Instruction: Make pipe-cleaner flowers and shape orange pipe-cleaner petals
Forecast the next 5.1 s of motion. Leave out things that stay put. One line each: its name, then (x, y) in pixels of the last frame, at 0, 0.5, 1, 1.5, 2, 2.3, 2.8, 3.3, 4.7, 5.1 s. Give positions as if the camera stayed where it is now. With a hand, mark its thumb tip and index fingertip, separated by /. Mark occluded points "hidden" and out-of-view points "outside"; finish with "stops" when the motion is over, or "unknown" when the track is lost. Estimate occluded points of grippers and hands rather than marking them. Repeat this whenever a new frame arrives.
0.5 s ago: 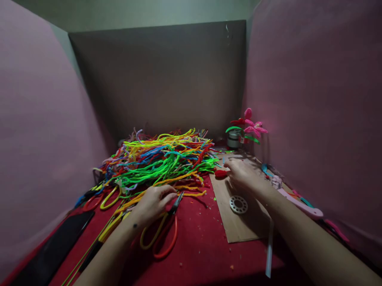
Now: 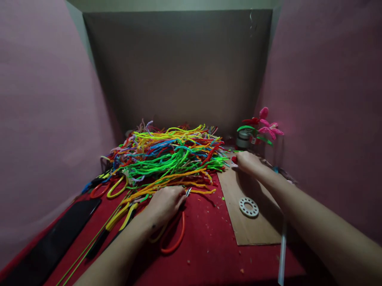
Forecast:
red and yellow handled scissors: (175, 221) (175, 221) (178, 219) (179, 217) (178, 219) (178, 209) stops
orange pipe cleaner: (192, 191) (192, 191) (192, 191) (192, 191) (193, 183) (199, 177) (205, 169) (206, 168) (236, 186) (236, 184)
left hand: (186, 196)/(185, 201) (182, 196)/(176, 202) (177, 225)/(180, 209) (171, 224)/(188, 206) (173, 219)/(185, 213) (181, 192)/(180, 180) (200, 177)/(197, 180) (195, 172)/(194, 177) (217, 196)/(212, 205) (224, 207)/(232, 214)
right hand: (235, 166)/(238, 163) (232, 167)/(228, 167) (225, 185)/(220, 185) (214, 194)/(214, 203) (222, 178)/(218, 182) (229, 166)/(229, 171) (246, 145)/(245, 149) (252, 147)/(253, 149) (258, 150)/(262, 150) (255, 151)/(257, 150)

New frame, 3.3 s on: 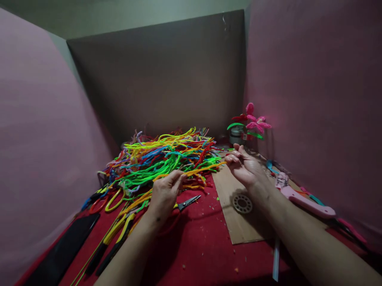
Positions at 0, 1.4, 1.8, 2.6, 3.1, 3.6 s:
orange pipe cleaner: (194, 172) (220, 187) (221, 184) (220, 191) (209, 218) (205, 212)
left hand: (185, 177)/(185, 181) (197, 200)/(193, 208) (207, 210)/(214, 215) (195, 184)/(200, 186) (205, 177)/(210, 171) (204, 179)/(201, 168)
right hand: (239, 145)/(239, 147) (247, 147)/(250, 146) (244, 148)/(246, 147) (234, 147)/(226, 148) (212, 180)/(204, 155) (211, 180)/(201, 161)

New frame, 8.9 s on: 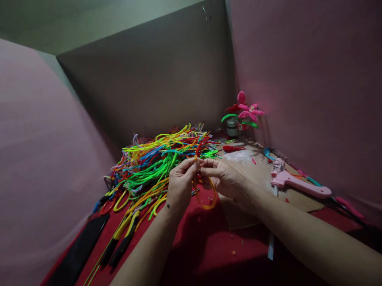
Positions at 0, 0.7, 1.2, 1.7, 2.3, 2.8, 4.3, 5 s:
orange pipe cleaner: (207, 207) (195, 175) (190, 177) (183, 170) (178, 175) (170, 162) (180, 158) (184, 157)
left hand: (199, 162)/(204, 164) (177, 153)/(177, 156) (174, 154)/(175, 157) (175, 155)/(180, 153) (170, 156)/(178, 164) (172, 156)/(180, 165) (196, 167)/(196, 168) (198, 169)/(198, 171)
right hand: (201, 172)/(201, 169) (194, 187)/(193, 190) (192, 178)/(200, 191) (194, 174)/(207, 186) (190, 185)/(192, 195) (190, 193)/(197, 202) (197, 180)/(196, 184) (195, 178)/(196, 187)

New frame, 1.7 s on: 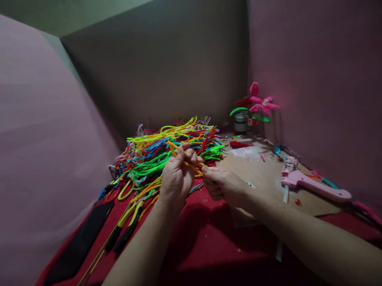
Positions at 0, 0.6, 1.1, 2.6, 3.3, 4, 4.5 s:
orange pipe cleaner: (190, 163) (185, 168) (176, 154) (186, 150) (191, 149) (186, 150) (193, 150)
left hand: (181, 147)/(187, 145) (177, 147)/(184, 156) (178, 147)/(186, 157) (203, 160)/(203, 162) (205, 163)/(204, 165) (205, 161)/(201, 165) (209, 163)/(205, 169)
right hand: (201, 167)/(214, 181) (197, 179)/(197, 189) (196, 187)/(202, 196) (204, 174)/(202, 178) (202, 171)/(202, 181) (203, 172)/(204, 180) (204, 176)/(205, 180)

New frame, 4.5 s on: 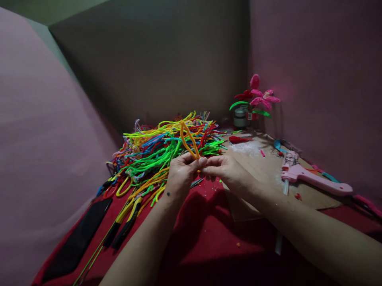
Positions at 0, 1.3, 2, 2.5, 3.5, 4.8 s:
orange pipe cleaner: (191, 145) (196, 150) (204, 155) (196, 159) (195, 166) (202, 158)
left hand: (207, 158)/(204, 164) (203, 157)/(201, 164) (204, 166)/(203, 168) (201, 173)/(202, 176) (204, 169)/(203, 173) (201, 166)/(198, 174)
right hand: (202, 171)/(203, 175) (206, 168)/(208, 174) (207, 171)/(211, 176) (208, 171)/(205, 177) (205, 170)/(204, 173) (207, 165)/(202, 166)

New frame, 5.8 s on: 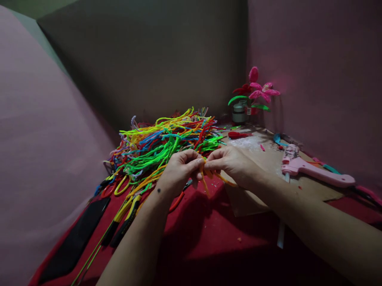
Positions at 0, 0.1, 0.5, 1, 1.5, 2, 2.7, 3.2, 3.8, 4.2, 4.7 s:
orange pipe cleaner: (208, 171) (209, 170) (205, 166) (204, 160) (202, 161) (202, 161) (207, 171) (212, 154) (216, 153) (217, 154) (212, 154)
left hand: (208, 161)/(203, 166) (207, 160)/(203, 164) (200, 155)/(198, 160) (204, 154)/(203, 159) (201, 153)/(198, 159) (200, 154)/(199, 159) (206, 158)/(204, 163) (211, 158)/(210, 163) (210, 161)/(210, 156) (213, 167)/(221, 165) (208, 160)/(216, 157)
right hand: (207, 168)/(209, 174) (206, 167)/(209, 172) (202, 170)/(211, 179) (202, 168)/(209, 179) (199, 168)/(202, 178) (202, 170)/(202, 175) (203, 172)/(213, 180) (209, 152)/(210, 159) (213, 149)/(215, 149) (212, 150)/(215, 149) (212, 153)/(215, 155)

